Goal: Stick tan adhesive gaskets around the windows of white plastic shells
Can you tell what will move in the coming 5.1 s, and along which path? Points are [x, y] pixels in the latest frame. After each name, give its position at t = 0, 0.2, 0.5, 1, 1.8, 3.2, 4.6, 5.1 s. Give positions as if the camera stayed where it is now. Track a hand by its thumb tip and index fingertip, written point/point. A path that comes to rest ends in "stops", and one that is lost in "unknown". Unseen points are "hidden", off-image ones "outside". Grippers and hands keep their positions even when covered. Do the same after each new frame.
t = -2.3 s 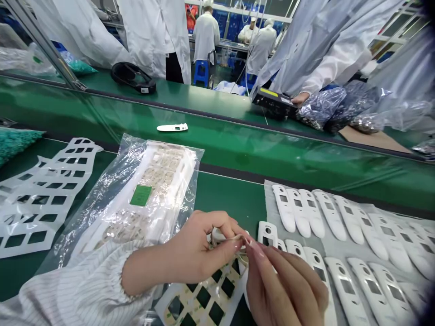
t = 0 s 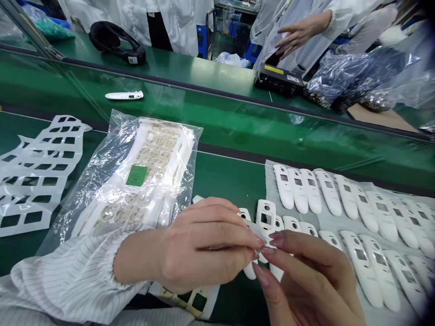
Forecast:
white sheet of tan window gaskets: [197, 276] [197, 276] [197, 276] [197, 276] [194, 267] [184, 265] [218, 204] [212, 210]
tan adhesive gasket: hidden hidden hidden [260, 257] [249, 236] [241, 215] [272, 208] [263, 222]
right hand: [264, 252]/[265, 251] [260, 252]/[263, 256] [261, 254]/[264, 254] [262, 257]/[271, 263] [261, 237]/[258, 243] [245, 223]/[241, 225] [280, 208]/[284, 210] [269, 215]/[273, 217]

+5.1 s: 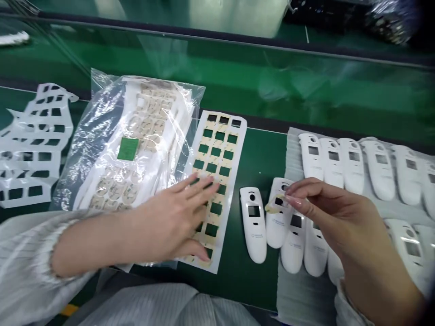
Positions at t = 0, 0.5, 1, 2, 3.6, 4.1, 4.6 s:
white sheet of tan window gaskets: [213, 187] [212, 165] stops
tan adhesive gasket: [276, 205] [271, 199] [248, 208] [246, 207] hidden [246, 208] [247, 209]
white plastic shell with window: [254, 224] [245, 214] stops
left hand: [211, 264]/[216, 216] [228, 269]/[248, 254] [232, 272]/[249, 253] [233, 271]/[249, 252] [234, 271]/[249, 252] [233, 273]/[249, 253] [232, 268]/[245, 260]
right hand: [286, 197]/[291, 199] [280, 194]/[285, 197] [258, 200]/[260, 204] [257, 197]/[259, 203] unknown

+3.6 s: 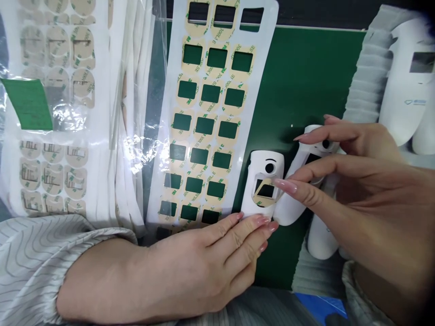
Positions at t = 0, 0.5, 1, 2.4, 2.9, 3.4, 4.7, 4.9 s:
white plastic shell with window: [262, 197] [262, 196] [261, 195] [258, 196] [258, 197] [260, 195] [259, 209] [259, 209]
left hand: [244, 274]/[265, 245] [243, 278]/[264, 247] [241, 270]/[257, 252] [241, 269]/[261, 256] [244, 262]/[261, 253] [252, 276]/[267, 253] [262, 178]/[255, 186] [261, 178]/[254, 185]

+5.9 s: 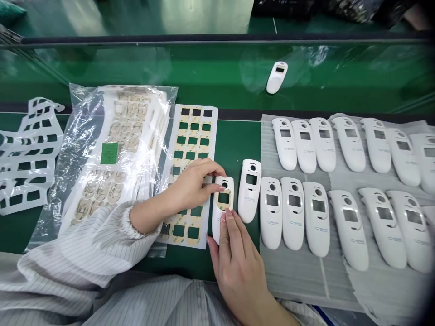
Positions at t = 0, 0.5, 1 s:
tan adhesive gasket: [224, 199] [220, 202] [184, 73]
white plastic shell with window: [223, 208] [221, 210] [189, 74]
left hand: [223, 186]/[225, 180] [229, 194]/[219, 181] [171, 79]/[169, 79]
right hand: [211, 235]/[221, 219] [218, 241]/[229, 220] [233, 223]/[240, 208]

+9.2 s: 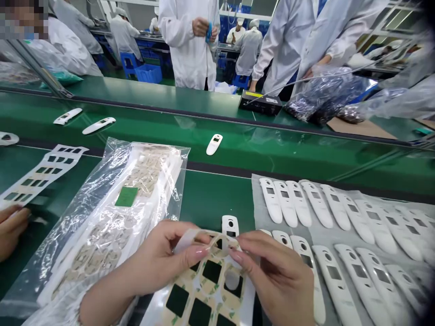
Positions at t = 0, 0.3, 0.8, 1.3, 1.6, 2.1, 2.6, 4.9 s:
white sheet of tan window gaskets: [204, 290] [197, 297] [200, 304] [197, 307] [197, 309] [197, 316] outside hidden
left hand: [207, 248]/[209, 256] [213, 256]/[216, 250] [208, 272]/[215, 292] [207, 273]/[224, 281] [206, 267]/[219, 277] [210, 267]/[223, 267] [209, 279]/[224, 290] unknown
right hand: [235, 251]/[235, 249] [231, 261]/[223, 266] [227, 262]/[223, 268] [231, 261]/[234, 258] [230, 267]/[234, 265] [232, 267]/[227, 264] [234, 287]/[233, 288] outside

